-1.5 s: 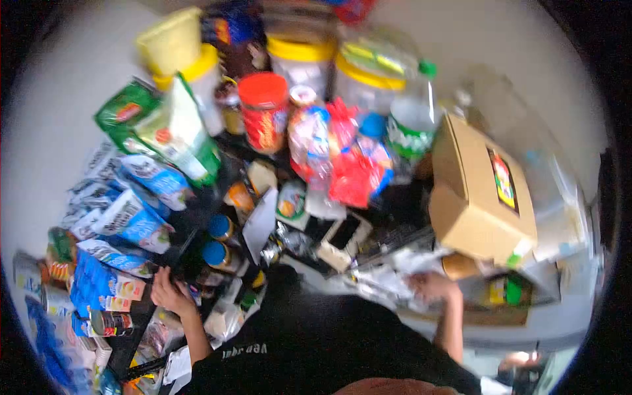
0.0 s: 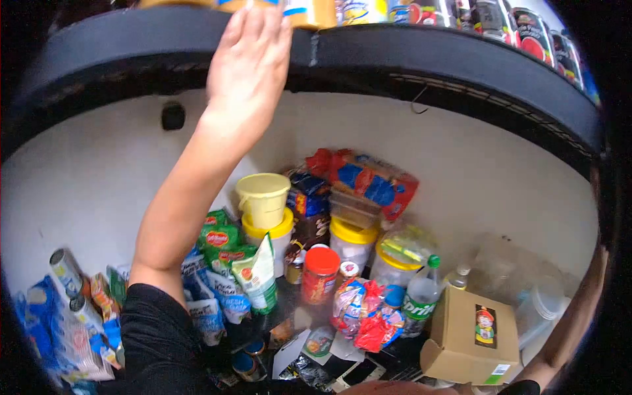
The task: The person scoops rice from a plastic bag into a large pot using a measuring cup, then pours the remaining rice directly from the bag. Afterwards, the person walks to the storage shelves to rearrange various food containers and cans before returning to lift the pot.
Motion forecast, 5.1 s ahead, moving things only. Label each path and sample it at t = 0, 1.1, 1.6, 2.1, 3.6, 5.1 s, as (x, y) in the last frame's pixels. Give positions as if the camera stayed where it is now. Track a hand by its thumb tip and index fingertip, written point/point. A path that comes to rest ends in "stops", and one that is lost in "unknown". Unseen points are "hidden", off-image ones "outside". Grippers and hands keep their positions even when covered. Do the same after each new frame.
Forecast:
left hand: (271, 54)/(285, 17) (389, 63)/(405, 8) (398, 65)/(407, 18) (398, 61)/(403, 19) (382, 57)/(410, 22) (370, 89)/(371, 68)

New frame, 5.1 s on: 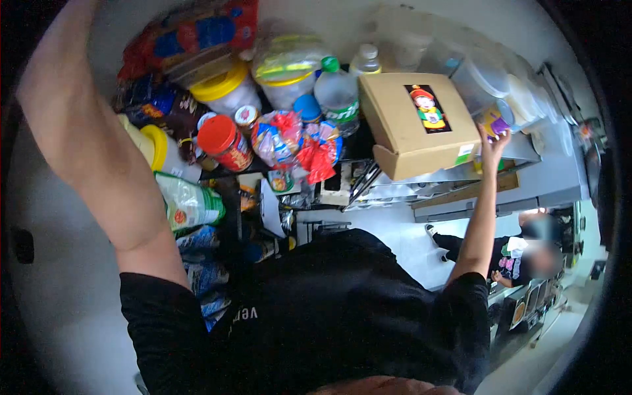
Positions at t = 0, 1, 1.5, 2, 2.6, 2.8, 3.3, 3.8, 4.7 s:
yellow and purple can: (494, 120) (501, 124) (502, 119) (502, 120) (506, 118) (506, 125) hidden hidden (497, 137)
right hand: (480, 127)/(504, 126) (488, 129)/(499, 131) (491, 129)/(499, 124) (493, 129)/(502, 124) (499, 133)/(501, 123) (495, 131)/(499, 121) (496, 133)/(505, 126) (516, 134)/(527, 128) (489, 132)/(499, 126)

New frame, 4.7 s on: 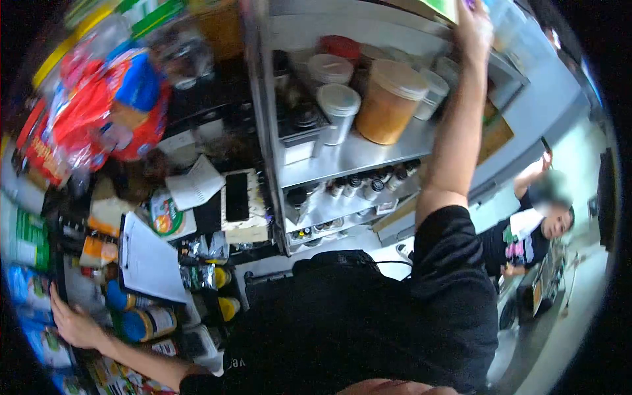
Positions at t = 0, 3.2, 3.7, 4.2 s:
yellow and purple can: (472, 5) hidden hidden (467, 22)

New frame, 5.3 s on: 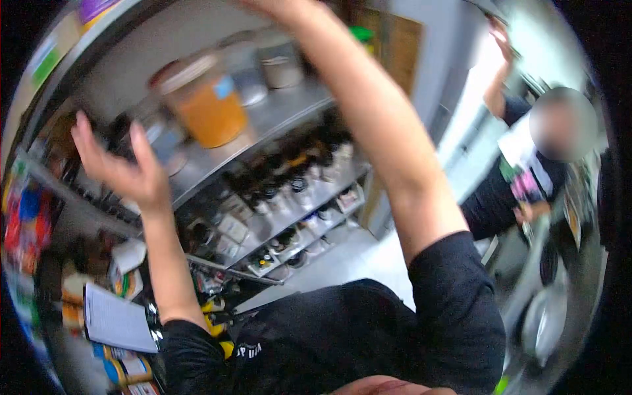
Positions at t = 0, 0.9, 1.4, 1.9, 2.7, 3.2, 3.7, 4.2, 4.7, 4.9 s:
left hand: (167, 155)/(123, 149) (388, 241)/(382, 217) (488, 253)/(494, 231) (521, 252)/(530, 233) (557, 263)/(563, 261) (566, 295)/(575, 286) (555, 304)/(556, 301) (566, 307)/(572, 297) (568, 295)/(574, 289) (565, 291)/(566, 290)
right hand: outside (470, 350)/(474, 351) (501, 385)/(493, 387) (494, 388)/(492, 387) (539, 371)/(535, 367) (550, 362)/(547, 364) (549, 360)/(545, 362) (541, 366)/(537, 368) (542, 366)/(541, 366) (545, 363)/(543, 363)

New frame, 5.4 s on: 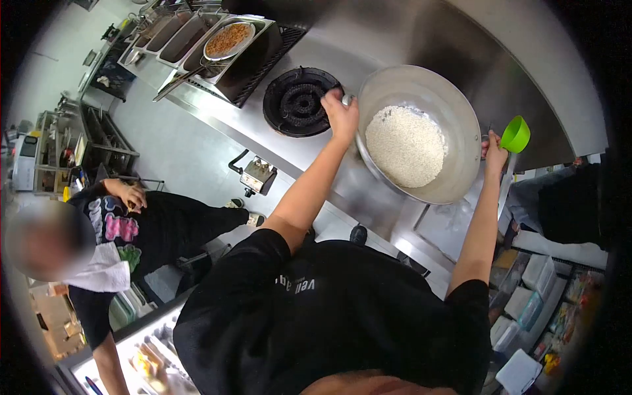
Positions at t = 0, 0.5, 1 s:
green measuring cup: (515, 134) (545, 170) (542, 187)
large metal pot with rice: (418, 134) (397, 135) (330, 139)
left hand: (356, 99)/(345, 93) (316, 87)/(327, 86) (217, 84)/(230, 69)
right hand: (490, 132)/(489, 133) (509, 146)/(507, 146) (506, 155)/(499, 151)

